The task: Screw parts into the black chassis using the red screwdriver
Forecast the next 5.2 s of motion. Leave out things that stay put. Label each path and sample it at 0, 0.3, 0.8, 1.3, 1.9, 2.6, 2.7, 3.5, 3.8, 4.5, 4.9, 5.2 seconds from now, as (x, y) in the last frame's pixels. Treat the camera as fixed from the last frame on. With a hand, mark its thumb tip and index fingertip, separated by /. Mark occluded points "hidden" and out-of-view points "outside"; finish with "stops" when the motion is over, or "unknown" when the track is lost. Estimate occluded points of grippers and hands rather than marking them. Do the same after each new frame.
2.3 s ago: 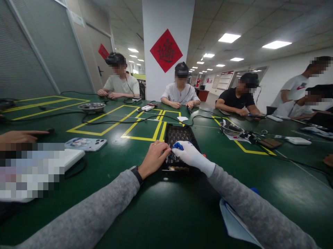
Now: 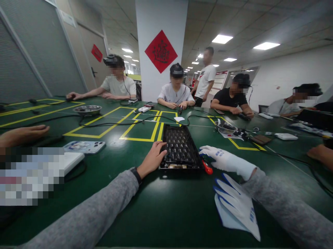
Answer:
red and black screwdriver: (204, 164) (207, 165) (226, 158) (206, 133) (187, 132) (187, 133) (184, 133) (184, 131) stops
left hand: (165, 150)/(168, 143) (162, 151)/(168, 142) (163, 151)/(169, 142) (167, 147)/(173, 142) (176, 154)/(176, 158) (174, 156)/(174, 159) (174, 156)/(174, 159) (174, 158)/(174, 157) (174, 157)/(175, 160) (174, 157)/(173, 158) stops

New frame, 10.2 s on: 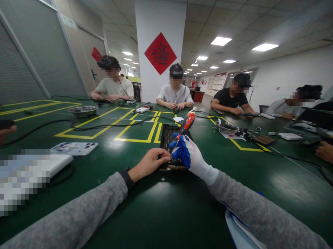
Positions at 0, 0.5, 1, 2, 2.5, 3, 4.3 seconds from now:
red and black screwdriver: (184, 131) (183, 131) (192, 133) (203, 137) (203, 140) (205, 142) (212, 141)
left hand: (171, 158)/(171, 160) (171, 159)/(171, 160) (162, 151)/(161, 149) (173, 152)/(168, 149) (171, 152)/(170, 149) (169, 152)/(169, 150) (161, 148)/(157, 151)
right hand: (183, 136)/(177, 136) (182, 137)/(177, 136) (186, 133)/(185, 131) (198, 135)/(194, 135) (198, 140)/(194, 137) (198, 143)/(196, 137) (210, 142)/(205, 138)

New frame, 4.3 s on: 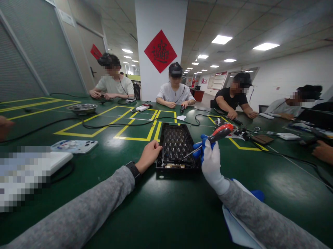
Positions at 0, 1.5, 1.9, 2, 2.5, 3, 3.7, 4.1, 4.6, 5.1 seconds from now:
red and black screwdriver: (211, 140) hidden (211, 140) (212, 138) (194, 128) stops
left hand: (160, 146)/(157, 149) (163, 143)/(168, 138) (159, 149)/(163, 139) (161, 147)/(163, 137) (180, 154)/(180, 155) stops

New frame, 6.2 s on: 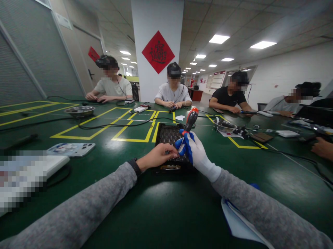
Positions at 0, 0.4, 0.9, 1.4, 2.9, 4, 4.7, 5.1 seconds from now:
red and black screwdriver: (188, 127) (187, 126) (188, 127) (190, 128) hidden (203, 133) (199, 135) (189, 141)
left hand: (178, 156)/(178, 157) (178, 156)/(178, 158) (178, 157)/(178, 157) (178, 156)/(178, 158) (174, 149)/(167, 151) (173, 148)/(172, 151) stops

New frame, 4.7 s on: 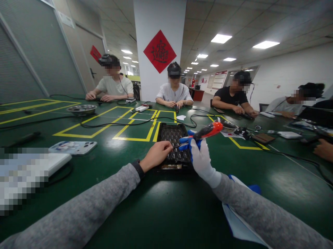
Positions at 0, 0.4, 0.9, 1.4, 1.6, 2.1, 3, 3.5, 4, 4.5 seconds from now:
red and black screwdriver: (200, 135) (190, 141) (197, 137) (198, 135) (199, 135) (207, 132) (197, 132) (197, 132) (198, 134) (197, 135)
left hand: (172, 147)/(171, 152) (172, 148)/(172, 153) (172, 147)/(170, 153) (173, 147)/(169, 153) (173, 146)/(169, 153) (175, 144)/(175, 152) (178, 150)/(180, 162) (179, 150)/(180, 163) (176, 145)/(179, 158) (176, 145)/(179, 159)
right hand: (192, 141)/(192, 131) (183, 150)/(179, 141) (188, 143)/(187, 133) (191, 142)/(190, 131) (190, 141)/(190, 131) (204, 137)/(198, 133) (195, 139)/(190, 137) (195, 138)/(190, 137) (199, 133)/(192, 135) (198, 133)/(191, 136)

